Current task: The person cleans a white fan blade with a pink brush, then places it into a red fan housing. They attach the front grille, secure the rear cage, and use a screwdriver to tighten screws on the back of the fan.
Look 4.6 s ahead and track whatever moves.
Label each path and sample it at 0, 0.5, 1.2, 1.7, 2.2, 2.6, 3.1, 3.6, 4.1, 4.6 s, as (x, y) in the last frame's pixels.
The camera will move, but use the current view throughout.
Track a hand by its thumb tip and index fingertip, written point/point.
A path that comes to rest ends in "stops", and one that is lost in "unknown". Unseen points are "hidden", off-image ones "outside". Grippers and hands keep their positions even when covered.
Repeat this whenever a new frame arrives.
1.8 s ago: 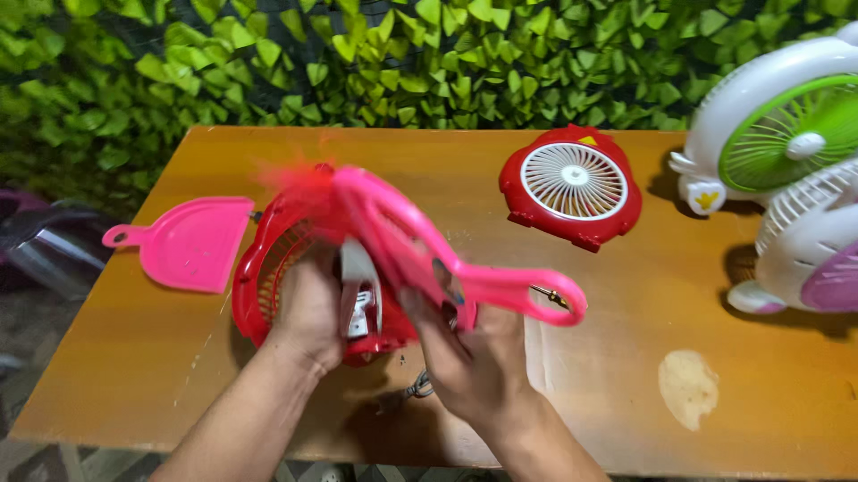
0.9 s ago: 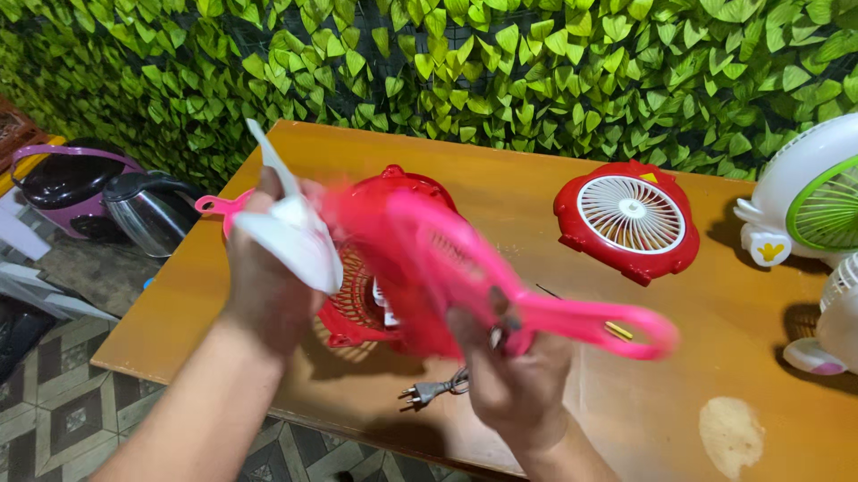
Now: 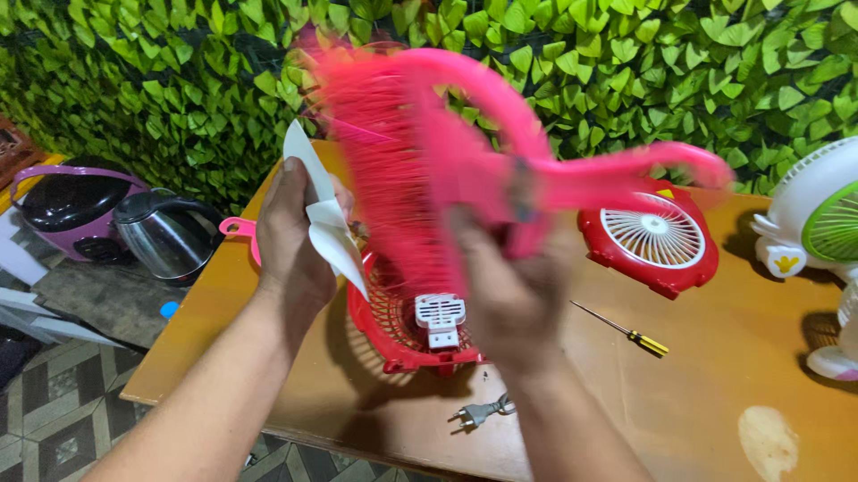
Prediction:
pink hand brush with red bristles: (456, 174) (423, 254) (505, 266) (512, 248) (518, 249) (523, 238) (477, 222) (484, 232) (547, 167) (468, 241)
white three-blade fan propeller: (324, 214) (348, 252) (400, 284) (413, 271) (455, 284) (385, 282) (364, 254) (369, 254) (357, 274) (345, 260)
left hand: (285, 154)/(321, 169) (346, 165)/(383, 174) (416, 203)/(438, 220) (425, 217)/(450, 223) (476, 331)/(423, 220) (432, 285)/(409, 217) (376, 240)/(384, 240) (371, 230)/(392, 228) (367, 262)/(395, 253) (348, 240)/(372, 239)
right hand: (464, 230)/(464, 212) (434, 303)/(450, 265) (522, 314)/(524, 286) (510, 284)/(516, 250) (497, 280)/(510, 258) (516, 275)/(545, 260) (484, 257)/(514, 215) (485, 261)/(503, 227) (537, 193)/(543, 191) (474, 276)/(493, 248)

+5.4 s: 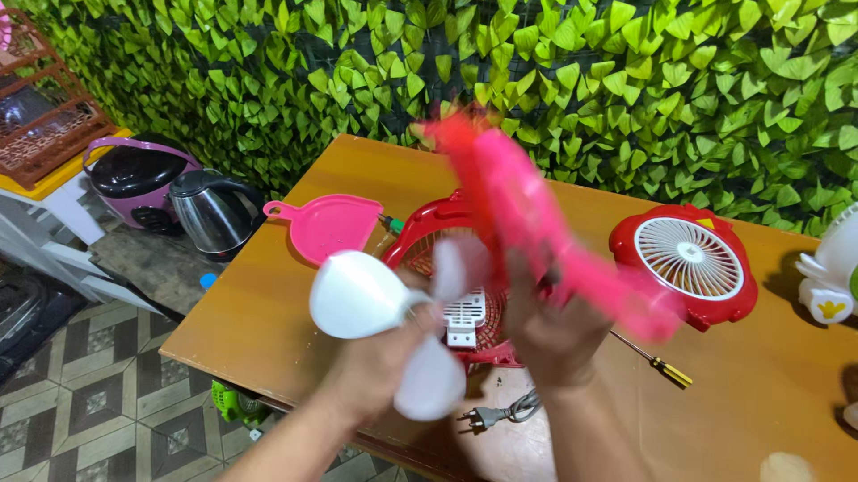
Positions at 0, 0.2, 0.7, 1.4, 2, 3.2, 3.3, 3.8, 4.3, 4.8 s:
pink hand brush with red bristles: (530, 221) (641, 213) (542, 255) (541, 285) (514, 320) (542, 283) (451, 275) (559, 240) (472, 290) (485, 271)
white three-blade fan propeller: (416, 308) (412, 289) (414, 257) (416, 226) (407, 228) (397, 234) (397, 241) (421, 249) (413, 255) (409, 256)
left hand: (438, 307)/(435, 300) (424, 280)/(426, 276) (431, 247)/(427, 239) (403, 195)/(438, 191) (414, 204)/(407, 208) (341, 187)/(398, 207) (333, 195)/(414, 211) (359, 196)/(443, 219) (355, 200)/(443, 221) (369, 207)/(441, 231)
right hand: (520, 249)/(539, 249) (617, 271)/(636, 244) (543, 272)/(574, 241) (524, 318)/(544, 294) (508, 337)/(518, 315) (537, 313)/(556, 301) (475, 317)/(478, 295) (550, 266)/(575, 250) (493, 308)/(489, 282) (500, 306)/(501, 278)

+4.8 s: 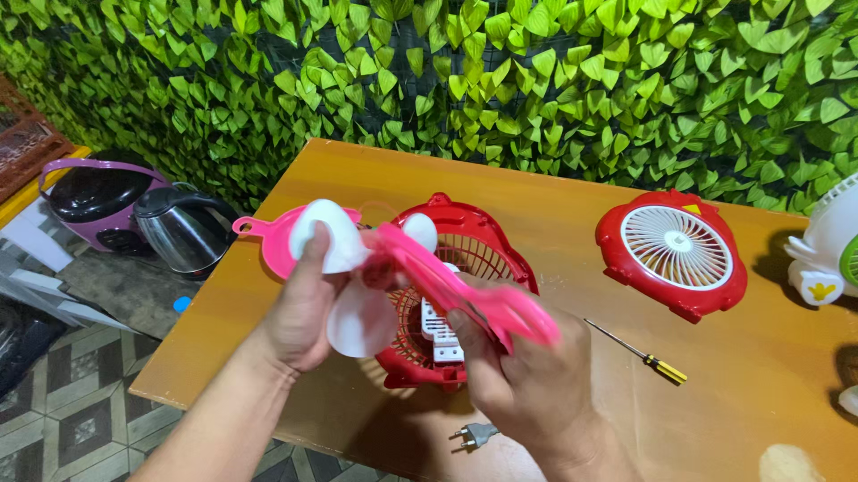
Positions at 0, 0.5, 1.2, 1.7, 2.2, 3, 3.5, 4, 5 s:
pink hand brush with red bristles: (442, 281) (423, 293) (421, 294) (417, 304) (427, 305) (490, 287) (553, 282) (505, 266) (445, 306)
white three-blade fan propeller: (366, 268) (364, 265) (371, 273) (363, 267) (367, 272) (356, 280) (343, 253) (373, 271) (308, 233)
left hand: (314, 222)/(400, 237) (298, 203)/(394, 215) (292, 205)/(397, 228) (278, 198)/(401, 223) (278, 207)/(408, 233) (328, 276)/(384, 226) (366, 255)/(322, 203) (387, 291)/(362, 200) (278, 220)/(317, 215)
right hand: (461, 316)/(459, 287) (439, 309)/(436, 285) (436, 328)/(430, 303) (440, 333)/(436, 316) (438, 332)/(436, 311) (483, 314)/(495, 290) (543, 329)/(575, 289) (512, 283)/(501, 271) (460, 336)/(460, 290)

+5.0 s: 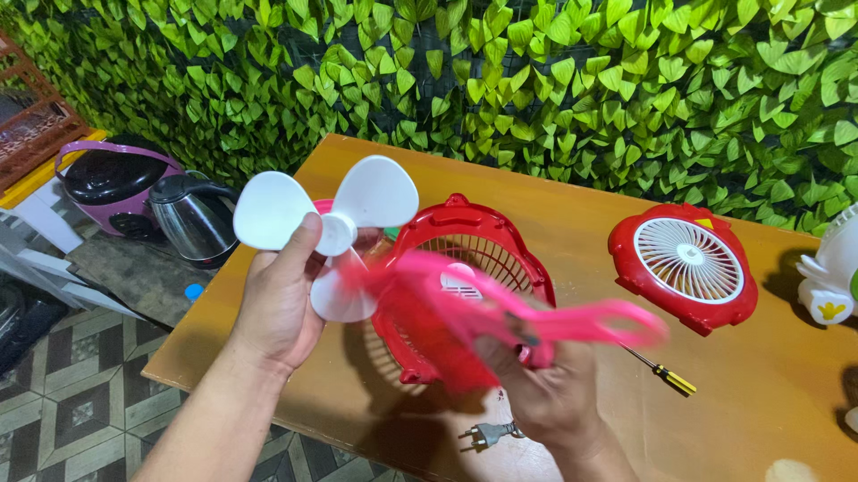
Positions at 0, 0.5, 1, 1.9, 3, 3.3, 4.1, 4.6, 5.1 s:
pink hand brush with red bristles: (469, 315) (488, 300) (473, 298) (431, 295) (426, 320) (458, 297) (432, 335) (451, 235) (401, 257)
white three-blade fan propeller: (335, 234) (355, 259) (363, 283) (348, 273) (353, 274) (340, 267) (351, 259) (377, 316) (385, 307)
left hand: (308, 220)/(344, 217) (338, 242)/(367, 241) (351, 263)/(376, 274) (340, 258)/(361, 254) (288, 224)/(359, 245) (244, 210)/(324, 249) (258, 211)/(328, 245) (298, 228)/(385, 271) (378, 325)/(389, 279)
right hand: (483, 346)/(485, 299) (489, 334)/(503, 321) (486, 340)/(490, 310) (446, 334)/(447, 303) (461, 337)/(448, 308) (467, 316)/(463, 283) (461, 350)/(447, 327) (461, 265)/(465, 236) (434, 280)/(425, 260)

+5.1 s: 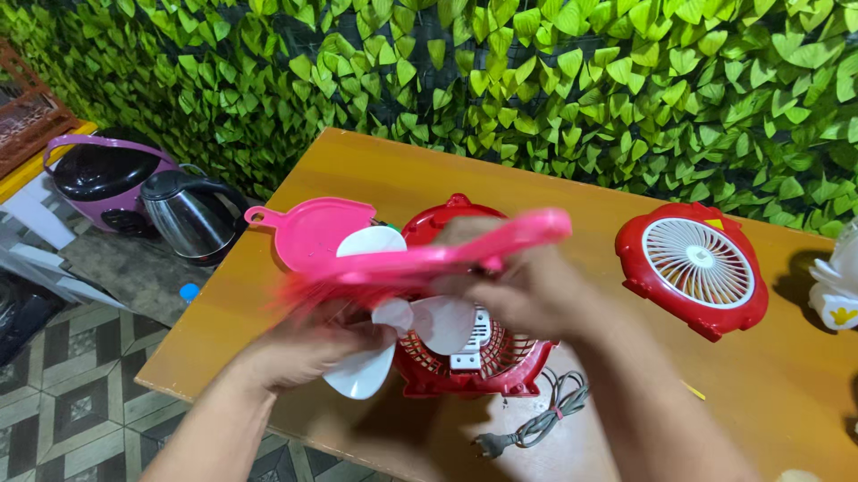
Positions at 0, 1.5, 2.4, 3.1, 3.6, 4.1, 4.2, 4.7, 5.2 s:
pink hand brush with red bristles: (409, 268) (454, 260) (606, 268) (560, 285) stops
white three-blade fan propeller: (391, 317) (380, 314) (393, 280) (450, 302) (457, 316) (458, 319) (458, 319) (461, 323) (462, 326)
left hand: (385, 337)/(395, 287) (372, 326)/(391, 310) (402, 285)/(399, 263) (465, 299)/(463, 283) (463, 311)/(464, 295) (463, 314)/(463, 300) (465, 314)/(465, 304) (465, 319)/(460, 314) (469, 323)/(459, 319)
right hand: (445, 292)/(435, 270) (493, 298)/(490, 263) (603, 281)/(608, 277) (502, 324)/(504, 294) (496, 327)/(487, 307) (500, 333)/(490, 315) (499, 333)/(491, 316) (492, 329)/(493, 319) (492, 333)/(491, 327)

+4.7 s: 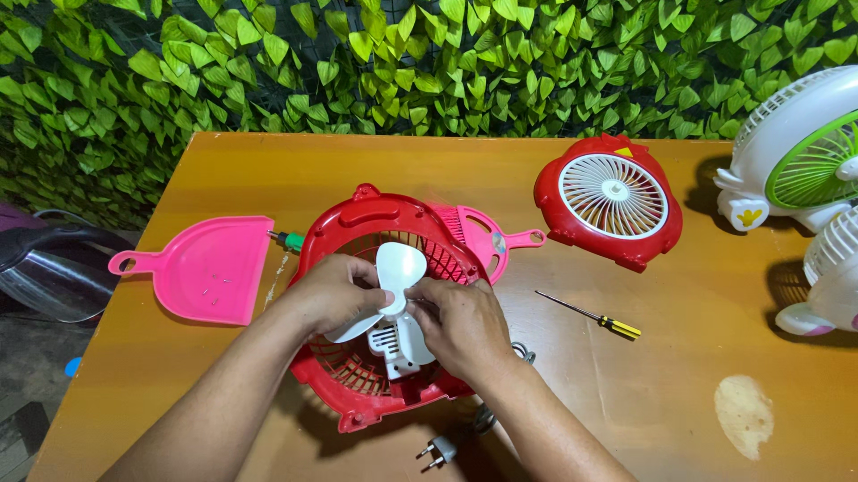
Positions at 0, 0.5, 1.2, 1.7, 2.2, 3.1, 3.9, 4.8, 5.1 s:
white three-blade fan propeller: (393, 301) (395, 303) (384, 299) (374, 304) (377, 306) (358, 311) stops
red and white front grille: (610, 198) (610, 198) (610, 198) (606, 202) (603, 211) (407, 298) (370, 308) stops
left hand: (390, 300)/(385, 295) (393, 304)/(384, 301) (370, 280)/(365, 265) (388, 289)/(381, 276) (403, 284)/(401, 278) (280, 254)/(295, 246) (294, 278)/(290, 259) (287, 280)/(284, 265) (284, 281)/(285, 268)
right hand: (412, 308)/(412, 297) (414, 311)/(412, 305) (576, 259)/(583, 253) (612, 194)/(623, 178) (604, 203)/(610, 197) (421, 285)/(422, 273) (377, 302)/(380, 289) stops

